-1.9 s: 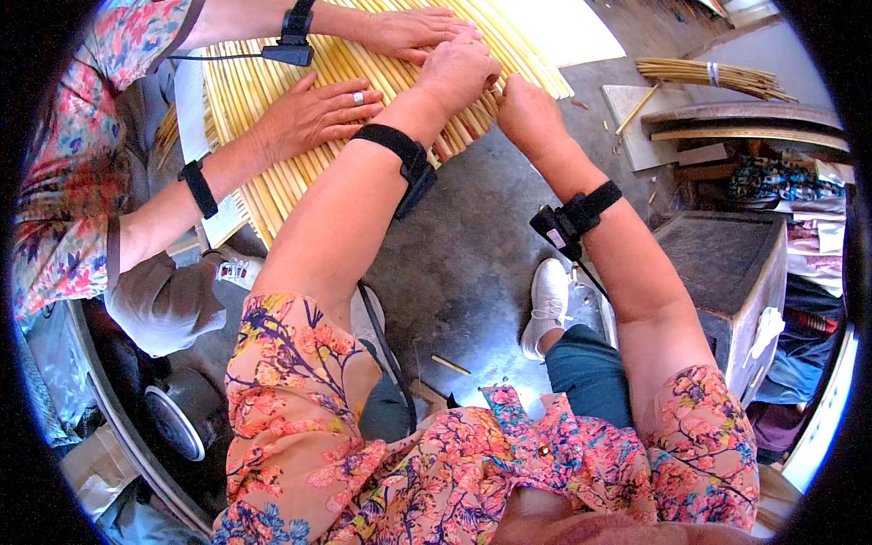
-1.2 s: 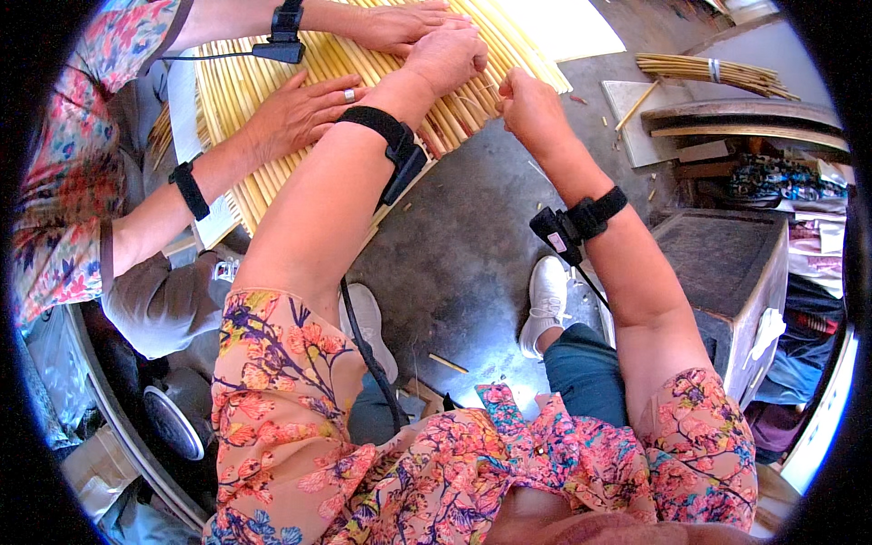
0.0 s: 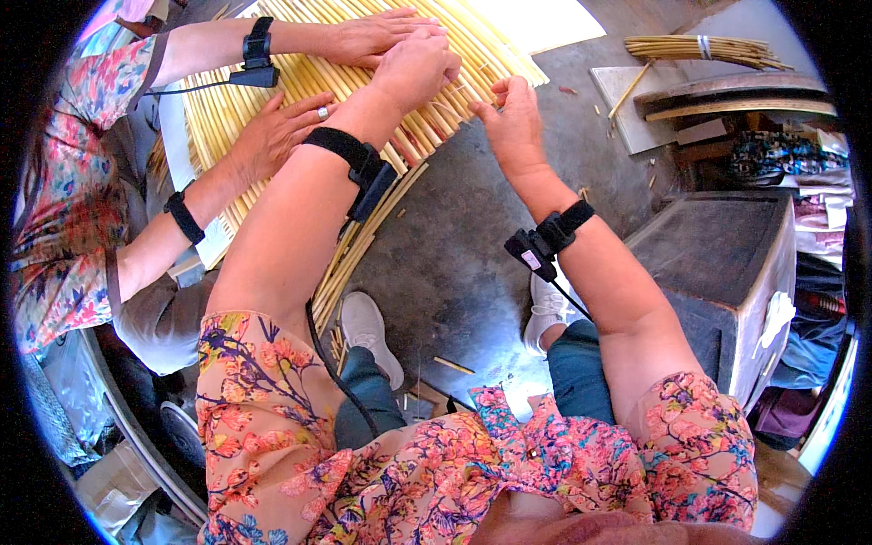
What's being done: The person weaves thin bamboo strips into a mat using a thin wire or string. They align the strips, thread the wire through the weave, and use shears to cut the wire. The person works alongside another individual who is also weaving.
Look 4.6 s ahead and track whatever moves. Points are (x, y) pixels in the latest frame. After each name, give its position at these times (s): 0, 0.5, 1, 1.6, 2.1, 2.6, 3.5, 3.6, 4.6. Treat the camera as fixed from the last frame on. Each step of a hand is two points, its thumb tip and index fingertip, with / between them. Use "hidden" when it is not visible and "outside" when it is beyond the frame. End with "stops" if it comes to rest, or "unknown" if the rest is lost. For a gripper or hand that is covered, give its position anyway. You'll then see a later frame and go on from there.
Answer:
thin white string: (461, 101) (450, 107) (450, 111) (465, 120) (465, 112) (467, 88) (443, 88) (443, 88) (457, 130)
left hand: (440, 72)/(444, 73) (436, 84)/(446, 85) (439, 79)/(443, 83) (443, 75)/(438, 78) (443, 83)/(445, 82) (445, 76)/(449, 75) (431, 77)/(427, 72) (429, 75)/(426, 71) (445, 114)/(448, 102)
right hand: (474, 106)/(499, 90) (472, 107)/(497, 92) (471, 104)/(495, 93) (481, 101)/(493, 86) (472, 107)/(488, 92) (467, 83)/(470, 75) (454, 84)/(457, 82) (451, 84)/(454, 82) (459, 112)/(460, 115)

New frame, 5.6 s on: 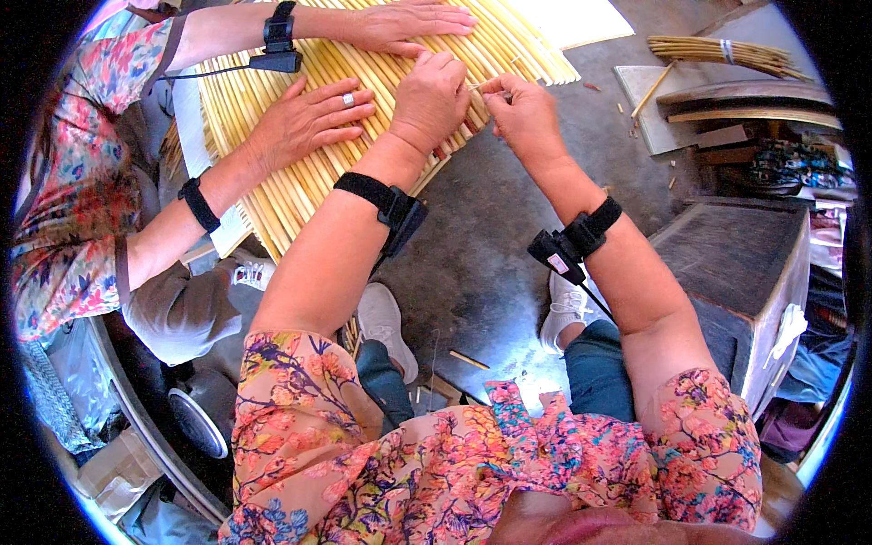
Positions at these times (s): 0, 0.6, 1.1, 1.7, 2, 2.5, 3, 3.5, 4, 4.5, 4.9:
right hand: (487, 91)/(485, 92) (484, 75)/(474, 63) (512, 80)/(509, 75) (512, 42)/(509, 55) (505, 46)/(500, 58) (490, 95)/(494, 96) (488, 105)/(489, 106) (492, 99)/(493, 102) (492, 92)/(491, 94) (490, 94)/(489, 95) (488, 93)/(482, 93)

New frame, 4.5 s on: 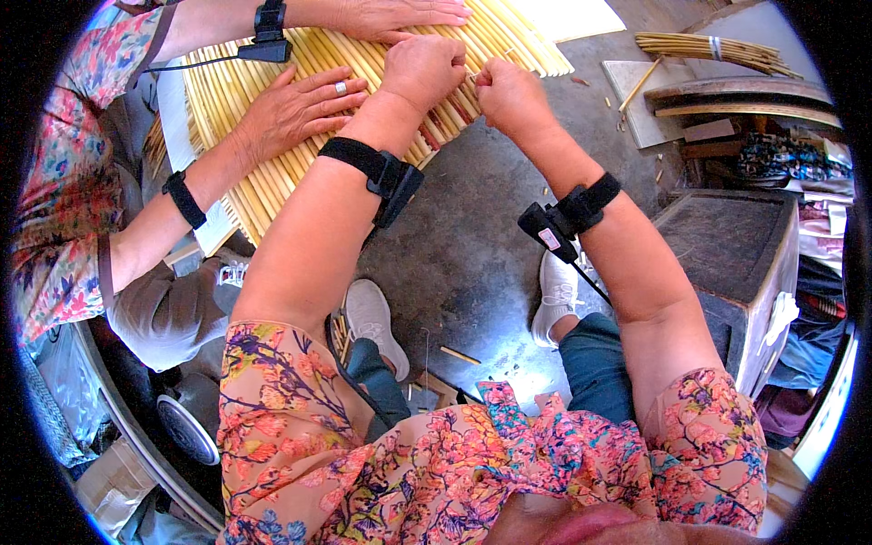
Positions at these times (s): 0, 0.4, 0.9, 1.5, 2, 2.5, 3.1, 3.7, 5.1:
left hand: (463, 65)/(453, 60) (463, 65)/(455, 60) (462, 62)/(454, 59) (457, 65)/(448, 63) (444, 63)/(443, 61) (435, 96)/(463, 74) (441, 105)/(462, 76) (449, 103)/(459, 85) (449, 103)/(468, 76)
right hand: (483, 85)/(482, 86) (481, 84)/(475, 84) (484, 82)/(480, 84) (477, 83)/(482, 86) (481, 84)/(479, 84) (481, 85)/(479, 88) (479, 87)/(484, 87) (476, 59)/(478, 62) (469, 49)/(465, 45)

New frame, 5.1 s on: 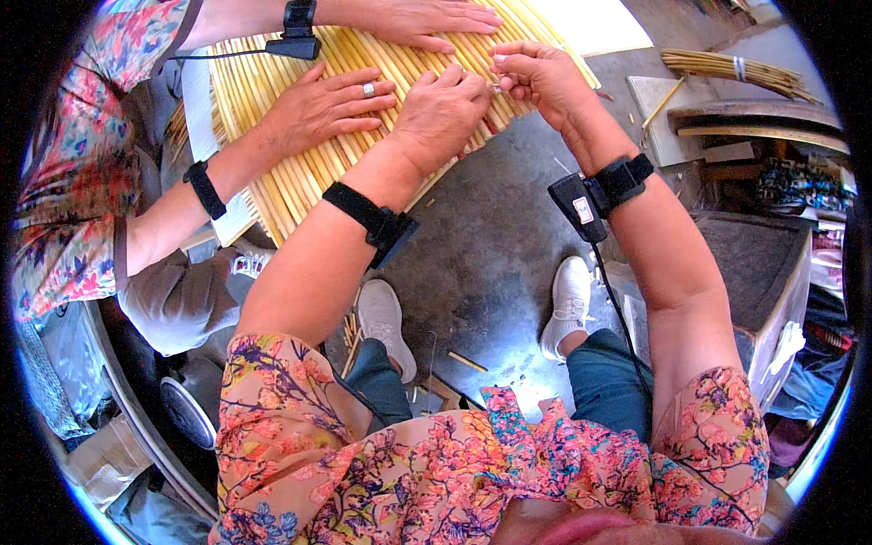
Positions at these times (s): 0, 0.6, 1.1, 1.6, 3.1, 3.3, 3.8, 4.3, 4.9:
large black-handled shears: hidden hidden hidden (767, 433) (636, 200) (598, 196) (591, 192) (587, 170) (558, 155)
thin white string: (495, 86) (517, 77) hidden hidden hidden hidden (515, 87) (490, 83) (480, 91)
left hand: (475, 112)/(495, 86) (471, 114)/(483, 91) (463, 112)/(486, 91) (353, 155)/(407, 106) (501, 65)/(492, 65) (493, 65)/(486, 66) (516, 79)/(509, 67) (469, 96)/(454, 84) (470, 89)/(461, 88)
right hand: (497, 59)/(493, 55) (551, 20)/(545, 27) (547, 42)/(542, 42) (780, 264)/(767, 259) (619, 213)/(616, 227) (587, 198)/(585, 221) (589, 185)/(573, 219) (592, 151)/(560, 198) (554, 133)/(535, 182)

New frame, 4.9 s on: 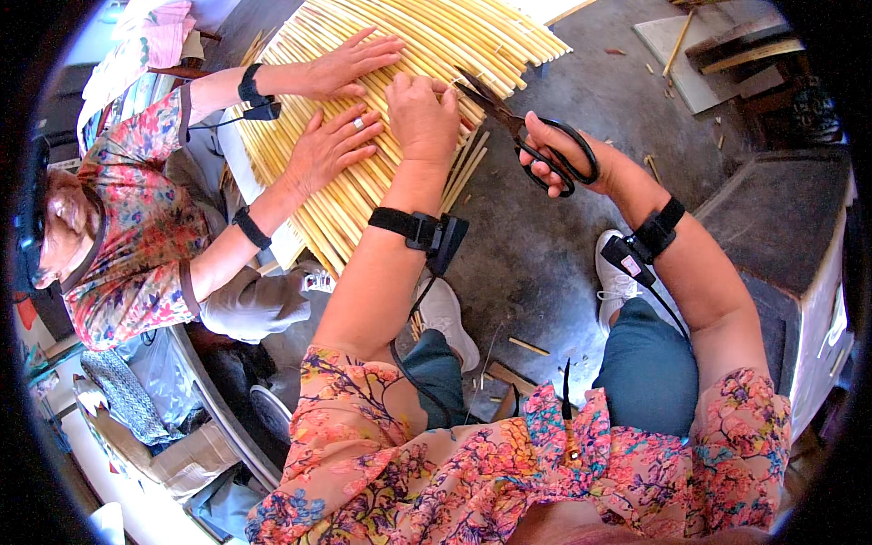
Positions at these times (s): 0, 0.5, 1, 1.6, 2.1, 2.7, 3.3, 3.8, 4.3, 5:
large black-handled shears: (525, 134) (494, 120) (491, 114) (604, 18) hidden (817, 366) stops
thin white string: (459, 90) (459, 87) (464, 83) (475, 75) (507, 172) (553, 487) (482, 501) (480, 482) (449, 486) (424, 400)
thin metal needle: hidden hidden hidden hidden hidden (556, 486) (451, 511) (464, 489) (469, 490) (613, 405)
left hand: (449, 91)/(441, 94) (450, 92)/(447, 94) (452, 93)/(454, 93) (460, 82)/(457, 85) (390, 176)/(392, 180) (544, 492)/(552, 486) (451, 513)/(459, 509) (485, 499)/(489, 488) (433, 488)/(436, 473) (382, 419)/(378, 409)
right hand: (527, 111)/(532, 162) (487, 112)/(504, 151) (484, 100)/(502, 144) (610, 8)/(585, 60) unknown

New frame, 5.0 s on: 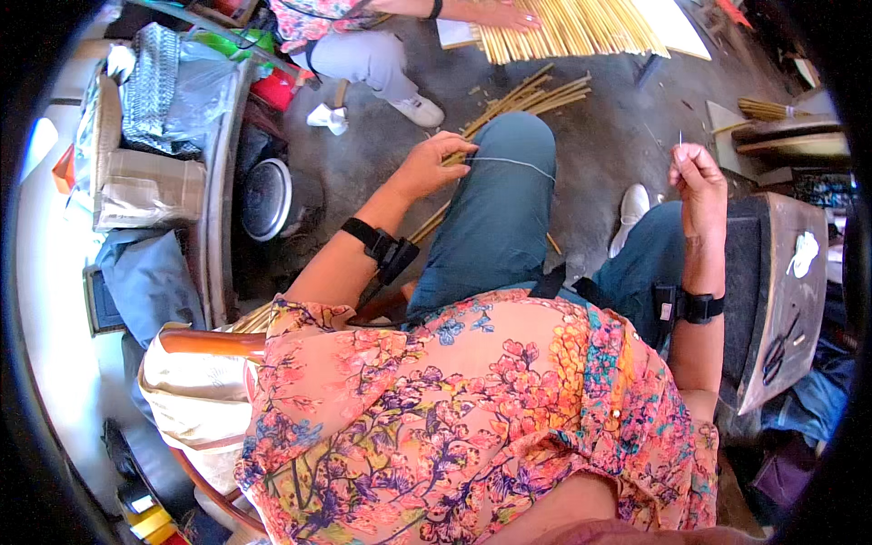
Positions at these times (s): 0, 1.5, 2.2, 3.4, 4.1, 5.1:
thin white string: (511, 162) (687, 142) (665, 215) (732, 339) (672, 256) (675, 240)
thin metal needle: (680, 140) (795, 269) hidden (782, 178) (717, 144) (701, 160)
left hand: (458, 166)/(463, 153) (498, 51)/(515, 52) (617, 86)/(635, 80) outside/(667, 531) (687, 165)/(692, 162) (684, 148)/(687, 146)
right hand: (679, 149)/(675, 149) (801, 276)/(798, 273) (724, 296)/(727, 290) (779, 205)/(763, 193) (714, 185)/(722, 165) (696, 187)/(697, 183)

